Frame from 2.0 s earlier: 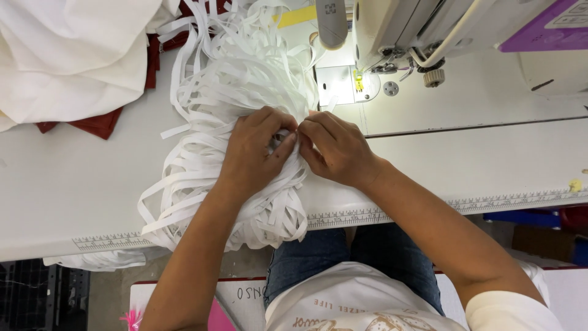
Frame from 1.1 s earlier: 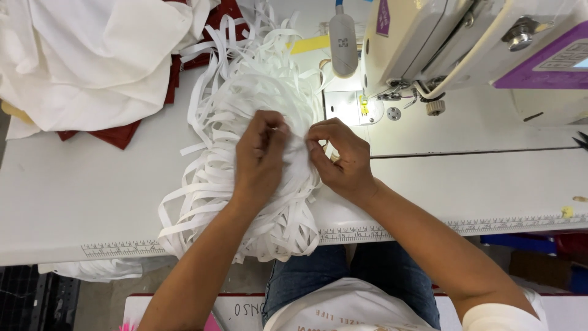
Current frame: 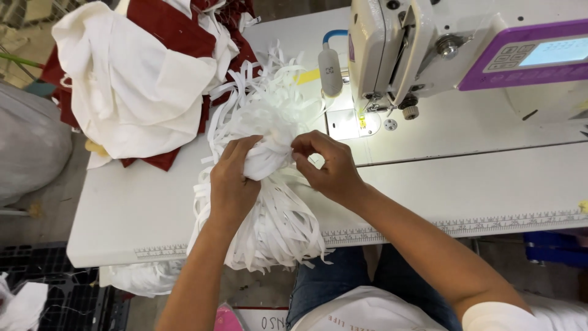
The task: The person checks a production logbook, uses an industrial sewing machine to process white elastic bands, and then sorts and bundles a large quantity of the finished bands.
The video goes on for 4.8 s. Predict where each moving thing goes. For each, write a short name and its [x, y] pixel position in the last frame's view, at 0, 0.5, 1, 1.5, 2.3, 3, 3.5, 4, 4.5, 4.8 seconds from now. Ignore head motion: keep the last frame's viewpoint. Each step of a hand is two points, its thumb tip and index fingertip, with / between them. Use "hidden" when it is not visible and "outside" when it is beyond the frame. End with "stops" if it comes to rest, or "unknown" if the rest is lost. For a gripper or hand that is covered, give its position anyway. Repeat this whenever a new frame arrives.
large loose bundle of white elastic bands: [266, 161] [270, 156] [271, 161] [234, 131] [257, 129] [258, 153] [251, 157] [254, 169] [244, 165] [235, 165]
left hand: [250, 162]/[262, 136] [263, 152]/[267, 138] [270, 154]/[258, 131] [184, 50]/[194, 45] [283, 166]/[283, 129] [238, 168]/[244, 153] [239, 168]/[244, 150] [266, 190]/[247, 135] [215, 165]/[219, 147] [185, 158]/[189, 144]
right hand: [296, 153]/[293, 152] [313, 149]/[313, 151] [319, 160]/[317, 159] [305, 144]/[300, 136] [308, 149]/[306, 146] [312, 135]/[311, 139] [292, 144]/[287, 138] [288, 126]/[285, 120] [294, 118]/[285, 107] [298, 122]/[300, 111]

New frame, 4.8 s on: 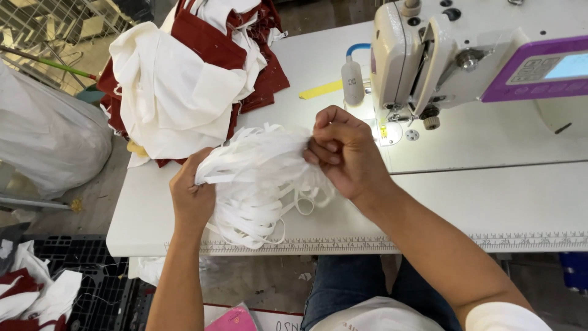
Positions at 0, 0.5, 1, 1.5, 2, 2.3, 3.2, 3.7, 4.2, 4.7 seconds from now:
large loose bundle of white elastic bands: [255, 173] [264, 170] [267, 169] [267, 177] [270, 175] [264, 177] [264, 169] [263, 174] [263, 175] [266, 171]
left hand: [212, 165]/[216, 152] [265, 160]/[271, 152] [303, 213]/[298, 194] [313, 214]/[319, 215] [321, 202]/[320, 203] [323, 189]/[325, 184] [325, 184]/[323, 183] [316, 182]/[316, 182] [327, 192]/[329, 190] [324, 185]/[323, 189]
right hand: [315, 136]/[317, 126] [317, 173]/[303, 167] [335, 188]/[336, 186] [324, 200]/[323, 192] [368, 165]/[363, 160] [334, 197]/[338, 196] [333, 189]/[340, 187] [333, 183]/[327, 181] [334, 176]/[339, 189] [337, 187]/[334, 189]

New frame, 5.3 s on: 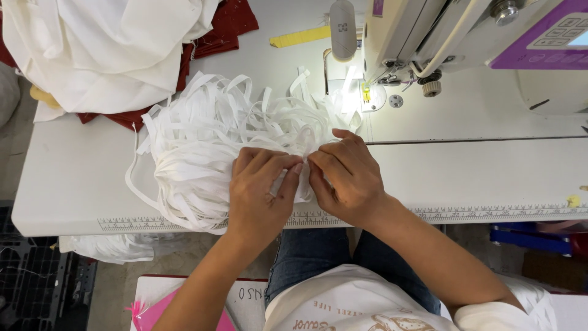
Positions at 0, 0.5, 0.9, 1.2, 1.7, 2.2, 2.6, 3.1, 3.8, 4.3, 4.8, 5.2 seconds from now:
large loose bundle of white elastic bands: [230, 143] [229, 143] [231, 142] [232, 143] [232, 141] [230, 138] [231, 140] [232, 139] [209, 160] [208, 161] [203, 133] [386, 119]
single white tie strip: [305, 162] [305, 165] [308, 161] [310, 162] [308, 162] [307, 159] [303, 161] [297, 163] [290, 153] [284, 146] [355, 175] [482, 252]
left hand: [298, 164]/[301, 162] [297, 161]/[299, 161] [301, 161]/[304, 158] [301, 159]/[303, 160] [301, 161]/[302, 162] [297, 161]/[299, 164] [299, 165]/[291, 171] [285, 160]/[288, 163] [283, 161]/[281, 158] [265, 131]/[273, 130] [230, 137]/[219, 105] [441, 259]/[450, 198]
right hand: [309, 156]/[308, 160] [302, 162]/[309, 166] [315, 154]/[310, 158] [319, 158]/[314, 155] [311, 160]/[309, 159] [313, 159]/[307, 165] [310, 163]/[305, 168] [304, 162]/[306, 160] [321, 151]/[322, 155] [306, 155]/[305, 149] [395, 160]/[388, 176] [512, 266]/[505, 272]

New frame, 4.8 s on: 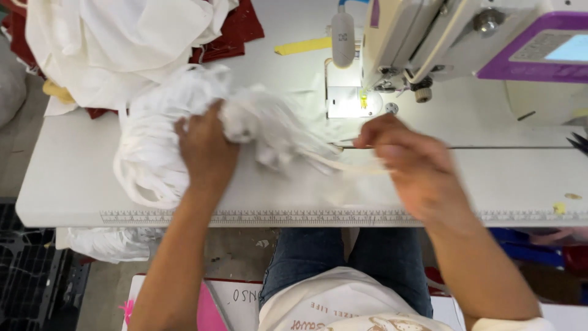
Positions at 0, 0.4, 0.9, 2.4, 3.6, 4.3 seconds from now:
large loose bundle of white elastic bands: [207, 129] [376, 116] hidden hidden hidden hidden
single white tie strip: [347, 166] [465, 242] outside outside outside outside
left hand: [232, 135]/[223, 104] [427, 249]/[435, 191] outside [482, 329]/[477, 329] outside outside
right hand: [383, 152]/[377, 168] [492, 255]/[486, 262] outside outside outside outside

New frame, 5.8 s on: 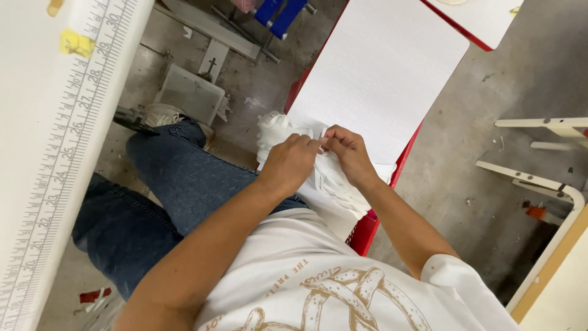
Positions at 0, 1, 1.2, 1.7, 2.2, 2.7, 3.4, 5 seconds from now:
smaller straight bundle of white elastic bands: [323, 165] [323, 159] [328, 157] [327, 165] [324, 166] [319, 158] [330, 155] [453, 125]
single white tie strip: [322, 141] [320, 146] [322, 150] [314, 143] [307, 137] [309, 141] [322, 144] hidden
left hand: [311, 151]/[310, 153] [304, 141]/[307, 143] [299, 142]/[304, 142] [312, 150]/[312, 145] [301, 145]/[304, 147] [306, 141]/[310, 139] [298, 145]/[303, 137] [305, 75]/[299, 73]
right hand: [320, 140]/[319, 144] [338, 158]/[338, 161] [357, 164]/[357, 169] [320, 135]/[314, 141] [314, 145]/[306, 130] [312, 143]/[311, 138] [350, 147]/[353, 145] [557, 166]/[580, 156]

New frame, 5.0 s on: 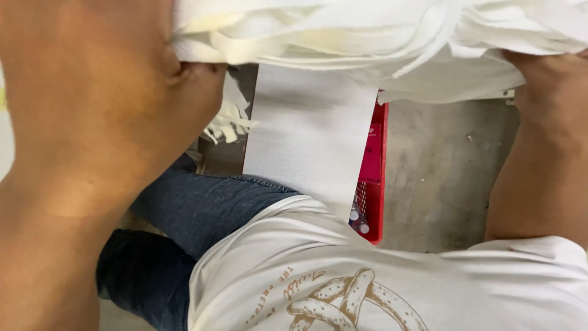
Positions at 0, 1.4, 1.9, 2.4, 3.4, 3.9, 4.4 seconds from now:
smaller straight bundle of white elastic bands: [367, 41] [252, 9] [278, 27] [280, 19] [312, 79] [312, 79] hidden
left hand: [186, 35]/[171, 31] [63, 13]/outside unknown
right hand: [491, 47]/[509, 28] [481, 69]/[425, 45] [329, 108]/[313, 57] [434, 77]/[426, 60] [416, 89]/[415, 51] [291, 158]/[290, 126] [50, 299]/[15, 296]

